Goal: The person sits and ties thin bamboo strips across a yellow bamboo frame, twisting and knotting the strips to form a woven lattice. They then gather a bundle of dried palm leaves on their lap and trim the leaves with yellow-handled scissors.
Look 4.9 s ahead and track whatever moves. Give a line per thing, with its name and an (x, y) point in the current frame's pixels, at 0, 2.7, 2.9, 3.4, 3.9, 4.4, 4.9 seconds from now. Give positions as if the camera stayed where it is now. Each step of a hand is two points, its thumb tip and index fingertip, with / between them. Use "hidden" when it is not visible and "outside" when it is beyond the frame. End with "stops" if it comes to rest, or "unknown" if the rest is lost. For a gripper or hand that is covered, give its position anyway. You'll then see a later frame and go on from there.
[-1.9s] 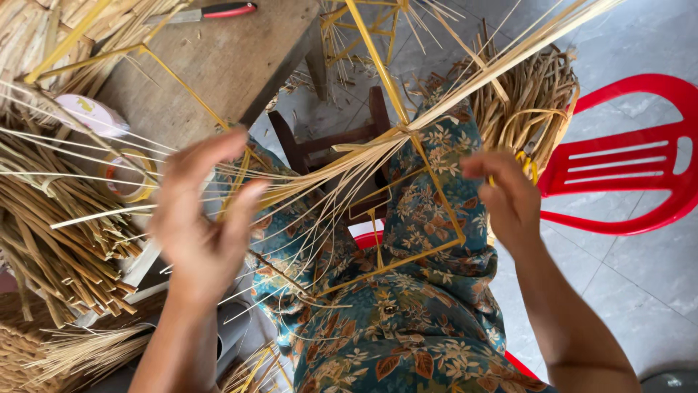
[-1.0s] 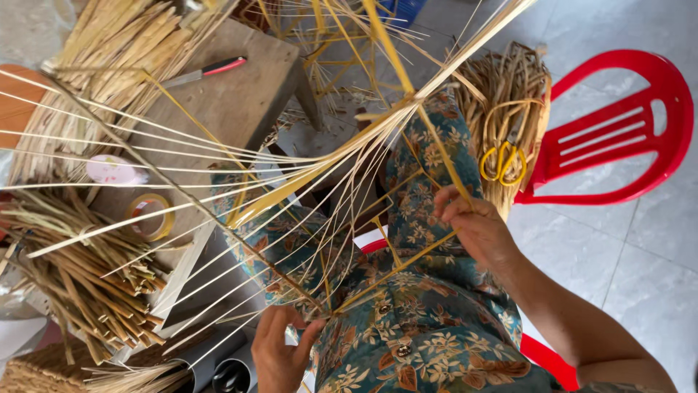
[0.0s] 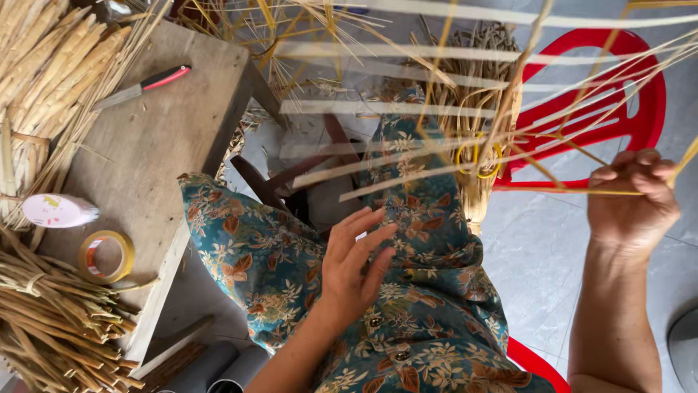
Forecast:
yellow-handled scissors: (478, 151) (478, 151) (478, 151) (481, 149) (490, 189) (519, 181) (493, 243)
tied bundle of dried palm leaves: (482, 120) (482, 120) (482, 120) (482, 120) (489, 127) (495, 122) (474, 151)
left hand: (391, 248)/(390, 225) (400, 211)/(411, 207) (402, 210)/(412, 208) (396, 206)/(405, 202) (373, 221)/(380, 215) (362, 218)/(366, 209) (394, 204)/(397, 174)
right hand: (635, 181)/(661, 179) (518, 73)/(510, 76) (499, 148)/(498, 142) (477, 155)/(504, 122) (465, 179)/(497, 165) (500, 160)/(490, 159) (455, 243)/(455, 205)

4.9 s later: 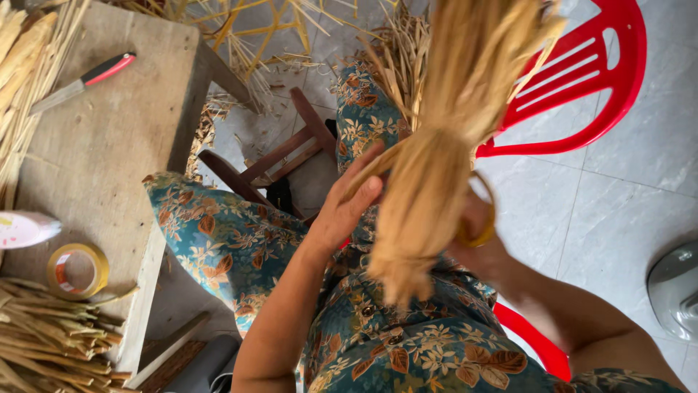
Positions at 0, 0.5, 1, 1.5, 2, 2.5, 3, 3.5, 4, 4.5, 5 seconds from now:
yellow-handled scissors: (480, 210) (380, 228) (426, 192) (447, 175) (427, 190) (474, 165) (405, 224) (355, 228) (374, 184) (359, 155) (379, 152)
tied bundle of dried palm leaves: (453, 115) (293, 159) (230, 235) (229, 245) (217, 233) (251, 253) (268, 244) (269, 242) (267, 239) (263, 239) (265, 248)
left hand: (375, 180)/(375, 148) (266, 239)/(270, 190) (191, 346)/(148, 304) (204, 372)/(151, 329) (207, 274)/(173, 270) (233, 232)/(211, 220) (249, 227)/(241, 202) (252, 229)/(254, 206) (245, 237)/(247, 215) (247, 246)/(252, 226) (249, 243)/(253, 223)
right hand: (441, 214)/(438, 174) (382, 240)/(370, 211) (424, 194)/(407, 188) (442, 181)/(429, 168) (418, 214)/(407, 180) (461, 196)/(455, 160) (393, 255)/(381, 199) (351, 265)/(335, 207) (367, 217)/(351, 175) (347, 190)/(332, 146) (365, 179)/(354, 149)

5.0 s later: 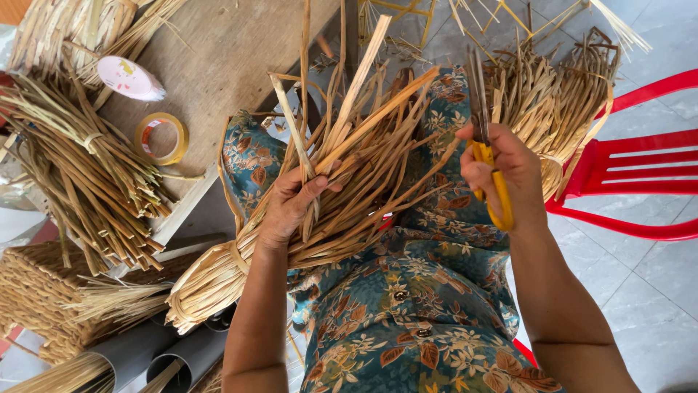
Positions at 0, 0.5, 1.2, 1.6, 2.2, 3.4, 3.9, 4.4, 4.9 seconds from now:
yellow-handled scissors: (483, 151) (473, 185) (477, 144) (495, 135) (535, 138) (452, 216) (455, 205) (439, 201) (442, 195)
tied bundle of dried palm leaves: (322, 196) (310, 197) (324, 184) (323, 183) (327, 180) (323, 207) (324, 204) (323, 202) (331, 204)
left hand: (323, 181)/(332, 166) (349, 179)/(350, 147) (369, 192)/(377, 168) (374, 195)/(385, 174) (383, 203)/(395, 181) (363, 179)/(349, 166) (361, 166)/(358, 160) (373, 181)/(372, 169) (361, 143)/(352, 140)
right hand: (466, 167)/(466, 135) (449, 211)/(452, 161) (461, 153)/(454, 131) (483, 139)/(471, 134) (503, 156)/(521, 115) (439, 230)/(452, 203) (438, 227)/(451, 184) (423, 217)/(429, 198) (424, 210)/(433, 187)

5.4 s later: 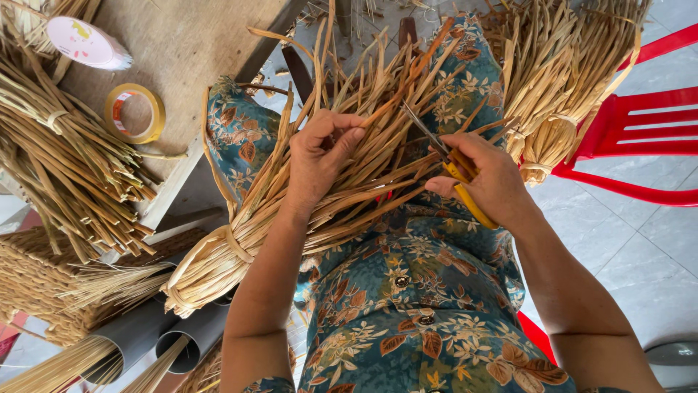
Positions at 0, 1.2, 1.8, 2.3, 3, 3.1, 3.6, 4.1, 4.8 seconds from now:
yellow-handled scissors: (453, 166) (444, 164) (438, 174) (438, 177) (447, 175) (435, 172) (425, 153) (409, 161) (480, 146)
left hand: (360, 132)/(359, 122) (323, 110)/(312, 96) (364, 96)/(360, 94) (365, 123)/(371, 119) (349, 95)/(348, 90) (351, 105)/(351, 96) (345, 105)/(341, 97) (359, 114)/(359, 105) (390, 144)/(358, 88)
right hand: (426, 189)/(443, 140) (424, 187)/(441, 153) (419, 194)/(438, 160) (418, 194)/(435, 162) (425, 197)/(437, 153) (419, 200)/(429, 154) (409, 180)/(426, 136) (397, 187)/(410, 143) (458, 156)/(468, 127)

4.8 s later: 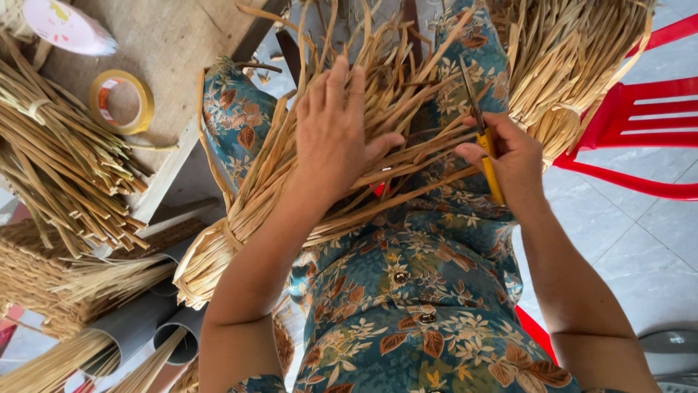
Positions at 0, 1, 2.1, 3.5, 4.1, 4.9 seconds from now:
yellow-handled scissors: (482, 136) (466, 164) (422, 116) (432, 107) (441, 141) (403, 146)
tied bundle of dried palm leaves: (316, 175) (314, 148) (320, 156) (325, 155) (325, 154) (319, 160)
left hand: (389, 134)/(355, 75) (281, 83)/(285, 64) (316, 109)/(309, 82) (333, 120)/(333, 86) (326, 112)/(313, 84) (322, 104)/(312, 74)
right hand: (459, 148)/(470, 117) (431, 178)/(452, 121) (399, 143)/(397, 98) (404, 135)/(411, 103) (413, 165)/(420, 127) (378, 173)/(395, 115)

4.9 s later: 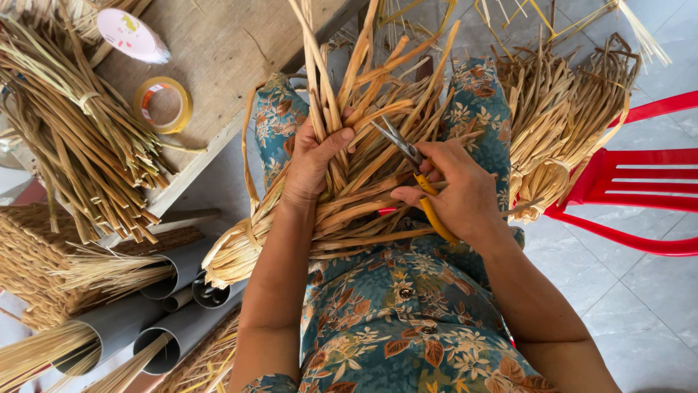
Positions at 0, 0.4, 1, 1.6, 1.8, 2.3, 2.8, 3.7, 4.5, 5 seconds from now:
yellow-handled scissors: (419, 175) (414, 172) (416, 174) (421, 170) (418, 179) (417, 174) (419, 179) (453, 159) (457, 175) (432, 178)
left hand: (349, 132)/(343, 106) (355, 136)/(342, 103) (360, 142)/(352, 112) (343, 130)/(344, 118) (342, 131)/(341, 118) (346, 131)/(348, 119) (348, 137)/(347, 119) (342, 141)/(346, 126) (340, 133)/(347, 127) (354, 144)/(353, 136)
right hand: (395, 196)/(415, 148) (393, 192)/(407, 160) (393, 198)/(409, 166) (402, 198)/(419, 148) (402, 208)/(415, 156) (401, 206)/(414, 153) (403, 209)/(415, 158) (435, 182)/(439, 132) (433, 192)/(436, 149) (412, 197)/(413, 158)

